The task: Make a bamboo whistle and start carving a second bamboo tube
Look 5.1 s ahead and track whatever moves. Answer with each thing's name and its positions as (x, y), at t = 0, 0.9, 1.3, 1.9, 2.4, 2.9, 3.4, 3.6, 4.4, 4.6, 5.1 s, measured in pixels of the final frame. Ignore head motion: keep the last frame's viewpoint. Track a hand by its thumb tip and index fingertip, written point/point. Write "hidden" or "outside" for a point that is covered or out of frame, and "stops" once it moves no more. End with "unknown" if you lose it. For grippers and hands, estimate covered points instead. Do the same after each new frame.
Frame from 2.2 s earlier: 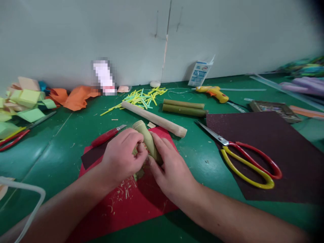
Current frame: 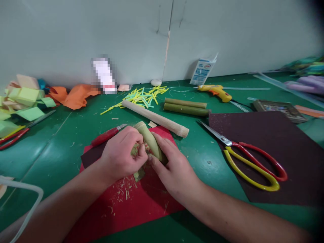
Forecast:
short notched green bamboo tube: (151, 142) (150, 143) (151, 142) (164, 138) (166, 136) (157, 143) (157, 147) (157, 148) (155, 149) stops
small folded piece of sandpaper: (137, 148) (136, 150) (134, 146) (133, 133) (142, 151) (126, 145) hidden hidden hidden hidden hidden
left hand: (140, 145)/(141, 147) (137, 143)/(140, 149) (138, 141)/(139, 144) (136, 134)/(137, 135) (145, 153)/(147, 152) (136, 135)/(141, 132) (143, 142)/(147, 139) (146, 142)/(148, 140) (147, 143)/(145, 150) (147, 143)/(146, 149) (147, 143)/(146, 146)
right hand: (151, 155)/(148, 134) (150, 156)/(146, 134) (150, 154)/(147, 136) (160, 140)/(157, 130) (162, 137)/(159, 129) (158, 150)/(157, 144) (157, 155)/(159, 148) (157, 155)/(161, 155) (156, 155)/(158, 154) stops

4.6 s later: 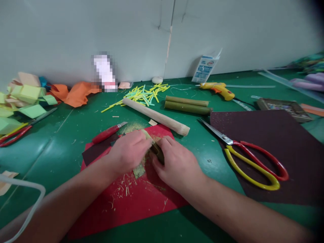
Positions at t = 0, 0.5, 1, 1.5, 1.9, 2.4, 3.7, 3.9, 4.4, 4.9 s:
small folded piece of sandpaper: hidden hidden hidden hidden (145, 149) (136, 152) (135, 150) (137, 152) (139, 156) (138, 151)
left hand: (147, 141)/(146, 146) (147, 140)/(147, 144) (146, 140)/(142, 147) (143, 138)/(143, 140) (144, 149)/(150, 148) (144, 149)/(148, 150) (147, 147)/(151, 147) (149, 150)/(152, 151) (151, 151)/(154, 153) (151, 150)/(153, 154)
right hand: (155, 152)/(157, 151) (155, 153)/(158, 152) (155, 153)/(158, 152) (158, 152)/(158, 150) (165, 152)/(155, 145) (155, 151)/(153, 145) (155, 157)/(158, 148) stops

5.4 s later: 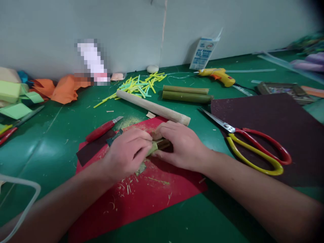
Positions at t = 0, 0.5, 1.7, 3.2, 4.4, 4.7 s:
small folded piece of sandpaper: (139, 152) (141, 152) (138, 154) (132, 154) (130, 148) (133, 152)
left hand: (151, 147)/(154, 150) (153, 147)/(156, 151) (152, 152)/(154, 160) (144, 151)/(146, 157) (144, 145)/(146, 147) (147, 152)/(149, 153)
right hand: (153, 151)/(155, 142) (152, 152)/(155, 142) (152, 156)/(155, 145) (152, 157)/(156, 145) (158, 154)/(157, 144) (156, 158)/(162, 144)

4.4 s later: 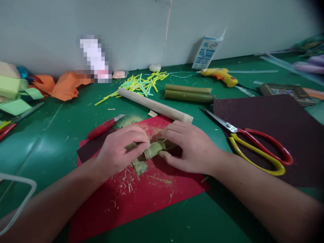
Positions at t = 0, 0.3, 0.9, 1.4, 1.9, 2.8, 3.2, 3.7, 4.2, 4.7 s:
small folded piece of sandpaper: (133, 146) (136, 150) (137, 154) (137, 151) (138, 153) (139, 151) (139, 150) (134, 143) (140, 145) (145, 143)
left hand: (147, 144)/(149, 145) (150, 150)/(152, 152) (145, 154)/(153, 154) (148, 150)/(151, 152) (149, 150)/(152, 155) (149, 150)/(151, 155) (149, 150)/(152, 155) (144, 141)/(147, 143) (144, 139)/(145, 138) (143, 142)/(148, 138)
right hand: (161, 153)/(160, 143) (159, 157)/(165, 143) (160, 159)/(164, 145) (160, 158)/(164, 144) (160, 159)/(165, 145) (160, 160)/(165, 146) (159, 159)/(165, 145) (158, 158)/(163, 145) stops

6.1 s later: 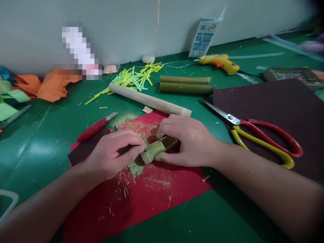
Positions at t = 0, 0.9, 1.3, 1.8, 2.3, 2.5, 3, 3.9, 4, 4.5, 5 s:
small folded piece of sandpaper: (132, 148) (135, 159) (133, 152) (133, 154) (132, 155) (135, 161) (132, 154) (131, 155) (131, 149) (130, 150) (131, 157)
right hand: (156, 156)/(161, 142) (155, 157)/(161, 142) (155, 157)/(161, 142) (154, 156)/(160, 142) (154, 156)/(160, 142) (154, 156)/(160, 142) (154, 156)/(160, 142) (154, 157)/(160, 143) (154, 157)/(160, 142) (152, 155)/(154, 143) (152, 158)/(154, 145)

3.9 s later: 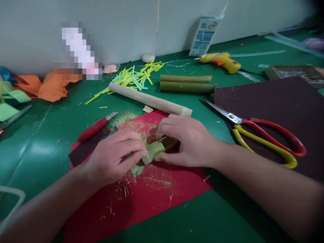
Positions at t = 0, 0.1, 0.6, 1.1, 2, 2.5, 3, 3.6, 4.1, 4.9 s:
small folded piece of sandpaper: (132, 155) (132, 149) (131, 150) (132, 156) (129, 148) (129, 151) (128, 149) (128, 147) (126, 146) (131, 149)
left hand: (144, 148)/(146, 153) (145, 148)/(146, 154) (143, 145)/(144, 148) (142, 149)/(145, 152) (141, 144)/(143, 146) (140, 147)/(144, 150) (140, 145)/(144, 147) (140, 145)/(145, 150) (136, 141)/(140, 145) (139, 146)/(144, 146)
right hand: (155, 157)/(161, 142) (155, 156)/(161, 142) (153, 155)/(154, 142) (152, 158)/(155, 145) (152, 156)/(151, 142) (153, 152)/(150, 142) (154, 152)/(151, 141) (154, 152)/(151, 142) (155, 152)/(153, 142) (161, 148)/(160, 139)

